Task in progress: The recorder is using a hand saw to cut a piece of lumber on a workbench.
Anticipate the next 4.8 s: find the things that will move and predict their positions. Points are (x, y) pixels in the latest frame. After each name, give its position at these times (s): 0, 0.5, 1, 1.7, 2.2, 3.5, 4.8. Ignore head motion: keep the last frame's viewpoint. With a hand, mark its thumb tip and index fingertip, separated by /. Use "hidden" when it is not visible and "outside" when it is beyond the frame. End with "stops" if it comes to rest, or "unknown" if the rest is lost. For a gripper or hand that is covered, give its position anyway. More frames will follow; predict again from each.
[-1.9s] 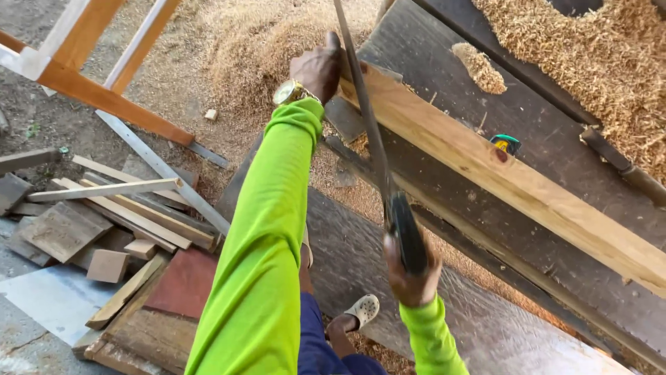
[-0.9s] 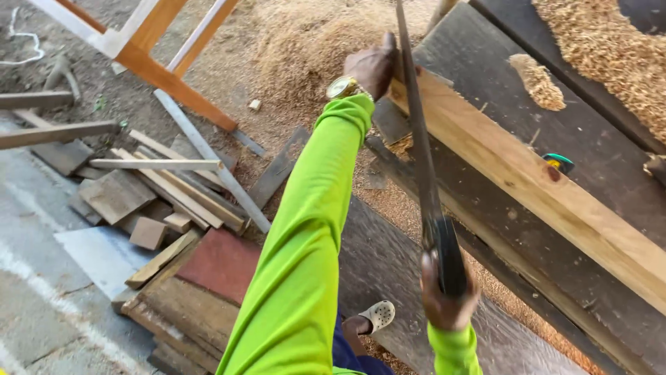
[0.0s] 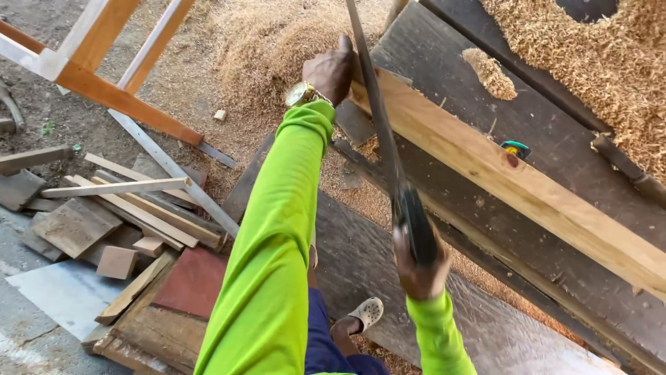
hand saw with black handle: (382, 125) (372, 80) (388, 155) (372, 87) (383, 119) (373, 94) (360, 39)
left hand: (341, 65)/(341, 50) (340, 64)/(340, 52) (341, 70)/(340, 50) (338, 68)/(340, 51) (341, 62)/(340, 54) (340, 66)/(340, 55) (278, 231)/(278, 234)
right hand: (399, 232)/(407, 218) (387, 166)/(393, 147) (405, 279)/(420, 257) (382, 178)/(394, 159) (396, 220)/(406, 200) (386, 185)/(396, 165) (371, 136)/(376, 133)

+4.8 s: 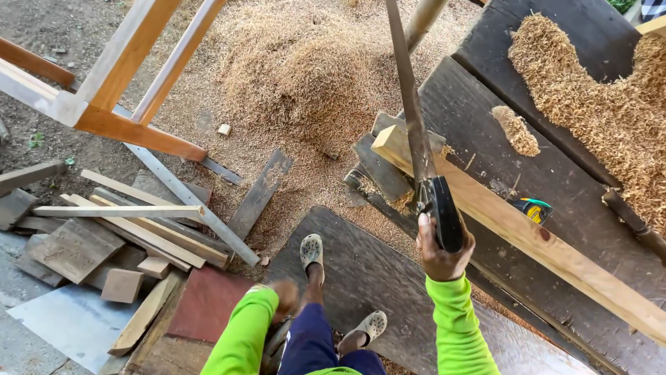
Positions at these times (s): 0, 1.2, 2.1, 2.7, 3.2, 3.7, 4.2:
hand saw with black handle: (414, 120) (414, 121) (432, 167) (432, 212) (429, 165) (434, 236) (427, 159)
left hand: (301, 266)/(300, 268) (367, 167)/(370, 148) (391, 160)/(381, 113) (384, 146)/(382, 113) (389, 148)/(380, 113) (383, 121)/(380, 105) (387, 140)/(382, 113)
right hand: (423, 216)/(427, 211) (425, 215)/(429, 216) (434, 245)/(444, 230) (450, 320)/(456, 304) (434, 242)/(441, 228) (451, 341)/(461, 321) (429, 240)/(436, 226)

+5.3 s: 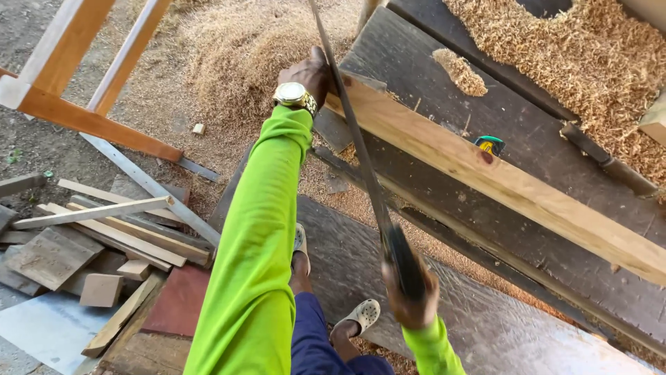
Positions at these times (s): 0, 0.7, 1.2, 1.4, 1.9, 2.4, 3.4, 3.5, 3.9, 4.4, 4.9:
hand saw with black handle: (362, 154) (337, 68) (361, 145) (330, 53) (377, 196) (333, 61) (351, 108) (363, 149) (346, 100) (363, 150) (335, 54)
right hand: (387, 263)/(397, 241) (354, 155)/(361, 143) (389, 255)/(394, 236) (350, 144)/(358, 131) (402, 307)/(416, 282) (350, 146)/(359, 128) (370, 204)/(378, 185) (388, 257)/(397, 239) (370, 195)/(379, 173) (391, 264)/(400, 244) (353, 136)/(361, 121)

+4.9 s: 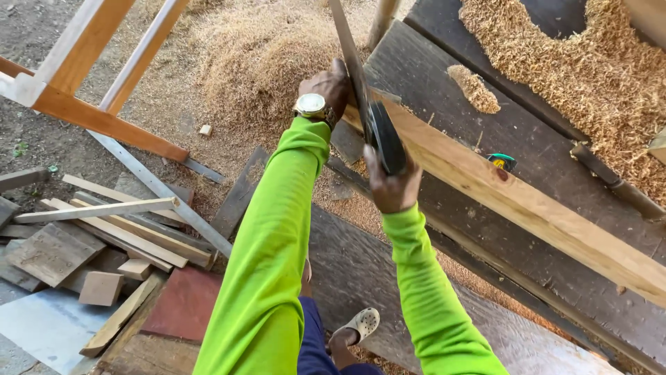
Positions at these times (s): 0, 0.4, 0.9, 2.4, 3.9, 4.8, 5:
hand saw with black handle: (357, 75) (379, 176) (353, 68) (381, 141) (387, 171) (382, 152) (391, 199)
right hand: (370, 156)/(378, 142) (403, 294)/(412, 276) (368, 154)/(376, 139) (410, 252)/(418, 231) (418, 292)/(419, 292) (403, 254)/(406, 248) (426, 333)/(432, 328)

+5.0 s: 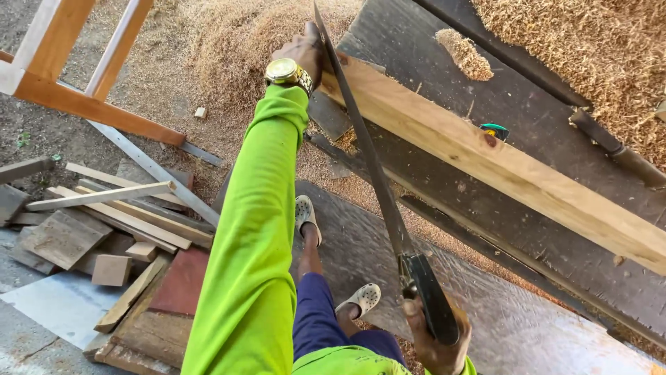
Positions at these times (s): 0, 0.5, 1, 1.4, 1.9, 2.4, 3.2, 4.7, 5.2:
hand saw with black handle: (374, 172) (330, 41) (372, 153) (328, 20) (368, 147) (346, 74) (335, 52) (335, 50) (371, 160)
right hand: (407, 301)/(414, 297) (353, 123)/(362, 140) (402, 269)/(406, 267) (345, 106)/(354, 120) (397, 256)/(399, 252) (366, 169)/(370, 175) (357, 145)/(363, 158) (363, 147)/(364, 138) (404, 279)/(407, 277)

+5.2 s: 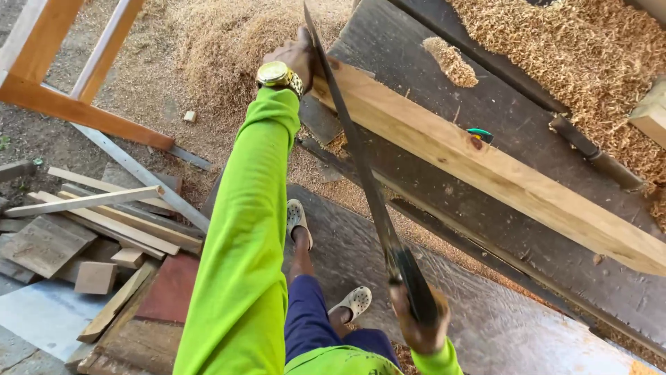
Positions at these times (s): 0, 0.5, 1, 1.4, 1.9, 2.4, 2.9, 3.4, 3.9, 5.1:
hand saw with black handle: (362, 167) (321, 40) (361, 154) (320, 42) (369, 181) (315, 32) (361, 162) (318, 58) (374, 198) (337, 104)
right hand: (394, 284)/(398, 282) (340, 118)/(342, 126) (390, 278)/(392, 268) (341, 115)/(347, 121) (400, 298)/(402, 289) (338, 112)/(341, 124) (387, 265)/(387, 261) (341, 133)/(346, 137) (400, 301)/(403, 293) (364, 207)/(365, 197)

